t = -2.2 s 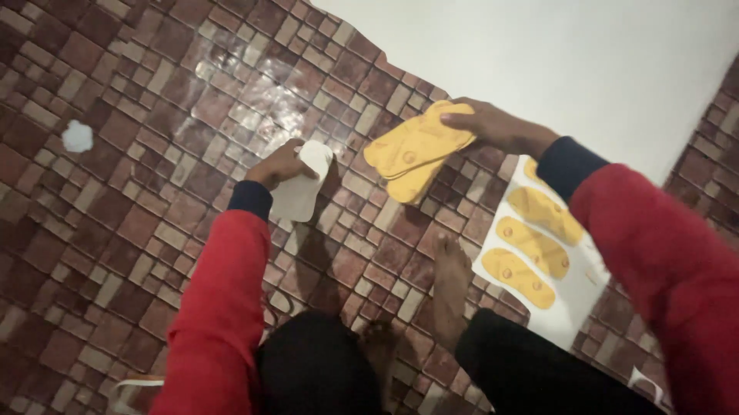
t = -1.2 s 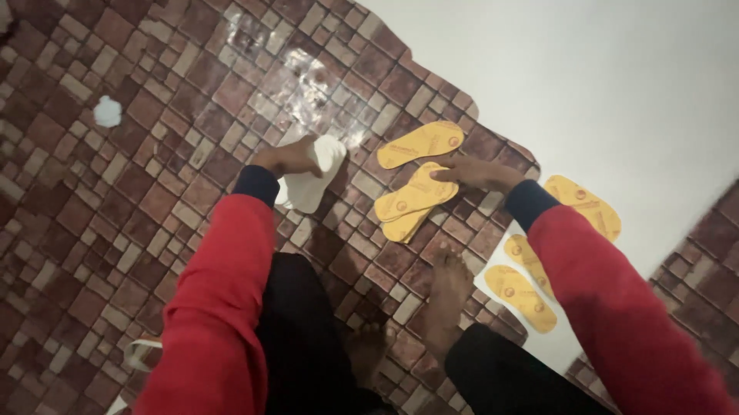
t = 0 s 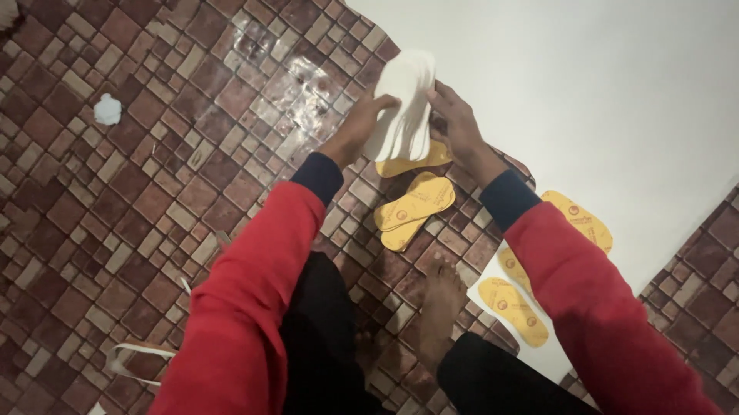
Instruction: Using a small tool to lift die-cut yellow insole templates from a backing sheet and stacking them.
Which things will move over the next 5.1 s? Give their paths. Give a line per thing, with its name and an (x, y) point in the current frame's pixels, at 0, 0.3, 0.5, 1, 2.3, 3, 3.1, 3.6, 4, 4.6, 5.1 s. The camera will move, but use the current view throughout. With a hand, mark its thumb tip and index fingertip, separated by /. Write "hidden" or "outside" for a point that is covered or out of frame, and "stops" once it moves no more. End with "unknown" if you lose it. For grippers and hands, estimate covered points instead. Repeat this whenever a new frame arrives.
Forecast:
thick stack of yellow insoles: (402, 106) (404, 87) (401, 87) (394, 80) (338, 126) stops
small stack of yellow insoles: (415, 210) (415, 210) (415, 210) (415, 210) (413, 209) (439, 151) (443, 132) (445, 110) stops
left hand: (404, 102)/(396, 85) (373, 72)/(374, 71) (384, 63)/(399, 68) (402, 75)/(387, 58) (341, 122)/(310, 110) (461, 136)/(442, 116) (457, 114)/(425, 97) (443, 74)/(468, 79) (437, 63)/(463, 57) (421, 61)/(456, 55) (433, 62)/(447, 56)
right hand: (428, 85)/(428, 77) (434, 82)/(435, 52) (409, 94)/(430, 50) (404, 94)/(423, 55) (430, 201)/(433, 175) (484, 113)/(469, 106) (484, 104)/(488, 94) (463, 126)/(481, 77) (436, 124)/(477, 73) (457, 123)/(481, 71) (443, 122)/(485, 67)

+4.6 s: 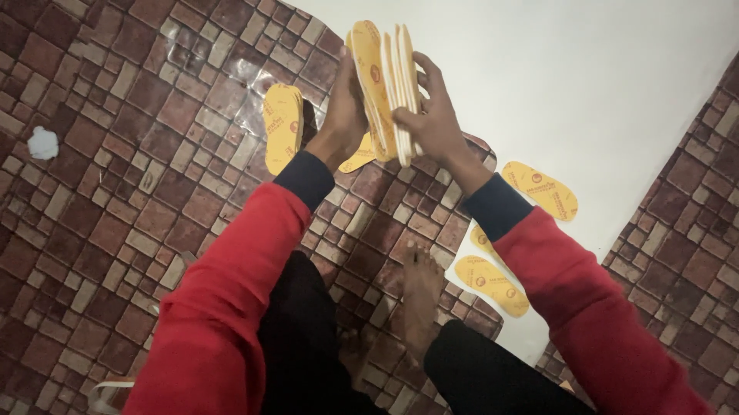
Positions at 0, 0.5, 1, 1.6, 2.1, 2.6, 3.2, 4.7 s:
small stack of yellow insoles: (382, 92) (385, 93) (423, 111) (403, 214) stops
yellow insole: hidden hidden hidden (433, 116) (489, 108) (483, 142) (482, 114) (480, 117)
yellow insole: hidden hidden hidden hidden (396, 144) (381, 178) hidden hidden
yellow insole: hidden hidden hidden hidden (429, 146) (427, 201) stops
left hand: (343, 52)/(384, 41) (356, 52)/(375, 43) (366, 53)/(394, 74) (445, 75)/(451, 95) (429, 104)/(420, 107) (413, 162)/(410, 133) (455, 109)/(450, 91) (446, 108)/(444, 95)
right hand: (395, 112)/(411, 54) (378, 113)/(413, 50) (413, 117)/(436, 78) (461, 126)/(440, 112) (485, 116)/(496, 109) (478, 168)/(498, 138) (516, 139)/(533, 117) (521, 132)/(527, 123)

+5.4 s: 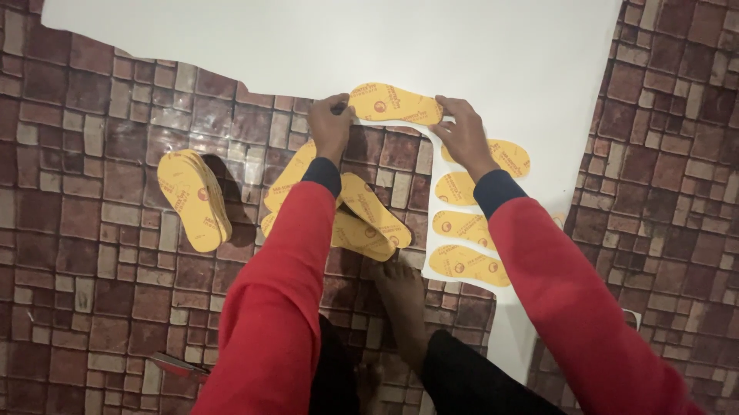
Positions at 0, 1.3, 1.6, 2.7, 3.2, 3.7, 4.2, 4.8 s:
yellow insole: hidden (314, 205) (314, 205) (314, 205) (299, 214) (438, 123) (508, 124) (501, 118)
yellow insole: (375, 210) (375, 210) (375, 210) (378, 194) (385, 188) (392, 192) stops
left hand: (350, 108)/(344, 94) (319, 112)/(312, 113) (315, 165)/(306, 142) (310, 124)/(308, 108) (329, 206)/(333, 187) (416, 90)/(408, 84) (464, 126)/(465, 105) (452, 115)/(455, 101)
right hand: (432, 128)/(438, 96) (399, 140)/(398, 125) (384, 160)/(379, 144) (385, 227)/(386, 190) (391, 221)/(396, 187) (489, 144)/(465, 146) (535, 143)/(560, 121) (533, 141)/(546, 118)

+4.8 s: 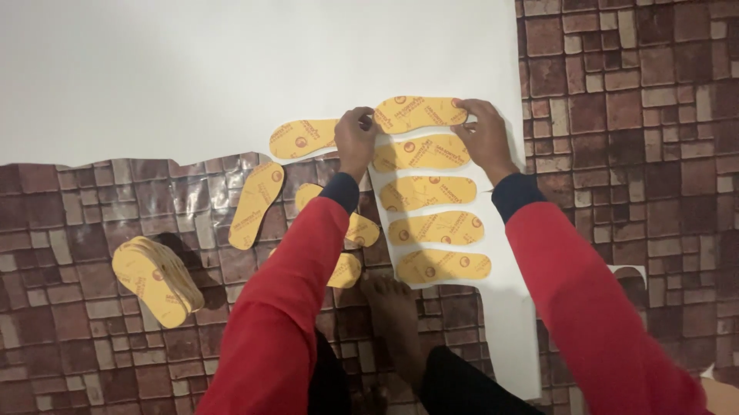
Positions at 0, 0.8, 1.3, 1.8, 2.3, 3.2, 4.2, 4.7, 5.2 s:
yellow insole: (256, 205) (256, 205) (256, 205) (256, 205) (264, 199) (294, 157) (382, 116) (378, 113) (316, 99)
left hand: (372, 125)/(371, 111) (375, 126)/(372, 114) (375, 128)/(373, 115) (350, 126)/(355, 111) (277, 183)/(251, 175) (309, 180)/(276, 128) (334, 129)/(332, 121) (329, 127)/(329, 120) (268, 112)/(266, 104)
right hand: (453, 128)/(457, 102) (458, 127)/(455, 108) (457, 127)/(456, 107) (457, 130)/(446, 114) (346, 188)/(343, 183) (311, 148)/(313, 129) (414, 122)/(423, 93) (414, 127)/(413, 97) (363, 107)/(351, 89)

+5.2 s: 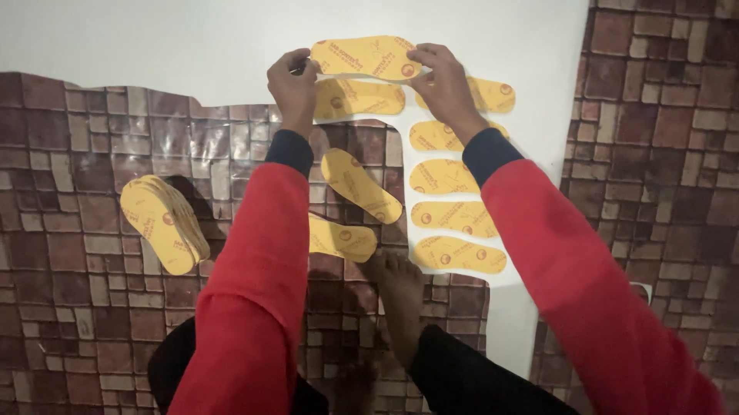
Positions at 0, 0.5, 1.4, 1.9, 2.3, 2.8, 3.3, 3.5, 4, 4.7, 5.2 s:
yellow insole: (365, 58) (351, 56) stops
yellow insole: hidden hidden hidden hidden hidden hidden hidden hidden hidden (280, 250) (329, 238)
yellow insole: hidden hidden hidden hidden hidden hidden hidden hidden hidden (287, 232) (250, 248)
left hand: (311, 63)/(310, 53) (300, 65)/(296, 51) (300, 63)/(296, 51) (301, 60)/(297, 50) (301, 60)/(297, 49) (291, 66)/(289, 59) (304, 158)/(302, 150) (299, 176)/(297, 181) (299, 188)/(301, 188) (299, 168)/(307, 155) (294, 147)/(291, 143)
right hand: (416, 75)/(407, 53) (393, 70)/(390, 51) (393, 70)/(389, 51) (392, 69)/(388, 52) (393, 69)/(390, 52) (394, 72)/(386, 56) (340, 202)/(335, 159) (322, 228)/(319, 194) (323, 263)/(312, 223) (341, 195)/(348, 143) (358, 193)/(371, 152)

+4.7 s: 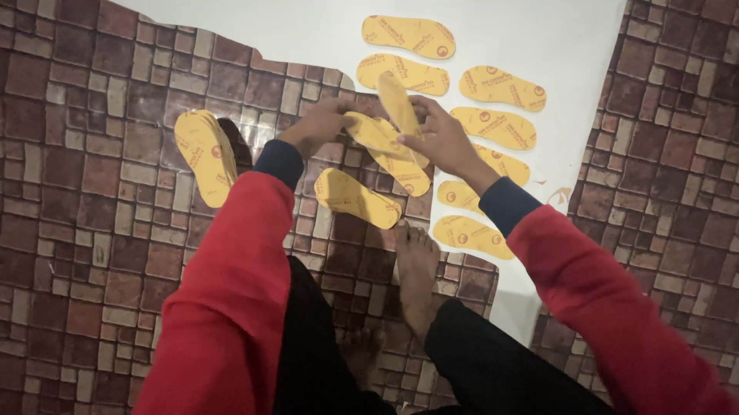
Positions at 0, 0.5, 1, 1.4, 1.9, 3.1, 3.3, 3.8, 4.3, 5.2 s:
small stack of yellow insoles: (358, 198) (358, 198) (358, 198) (358, 198) (358, 198) (358, 198) (358, 198) (344, 199) (318, 135) (325, 128)
yellow insole: (402, 115) (429, 130) (422, 148) (411, 155) (400, 159) (320, 204) stops
yellow insole: (375, 135) (362, 126) (378, 133) (351, 140) (343, 138) (301, 165) (301, 167) (301, 193) stops
left hand: (355, 119)/(363, 110) (363, 91)/(357, 91) (373, 114)/(376, 90) (357, 107)/(355, 93) (342, 88)/(349, 93) (291, 134)/(294, 124) (295, 132)/(290, 124) (309, 141)/(309, 134) (304, 134)/(295, 93) (313, 125)/(304, 88)
right hand: (397, 141)/(410, 98) (408, 147)/(424, 114) (398, 164)/(408, 125) (399, 167)/(410, 127) (395, 171)/(400, 128) (353, 180)/(347, 139) (343, 191)/(338, 163) (325, 217)/(320, 162) (302, 152)/(316, 91) (315, 124)/(312, 84)

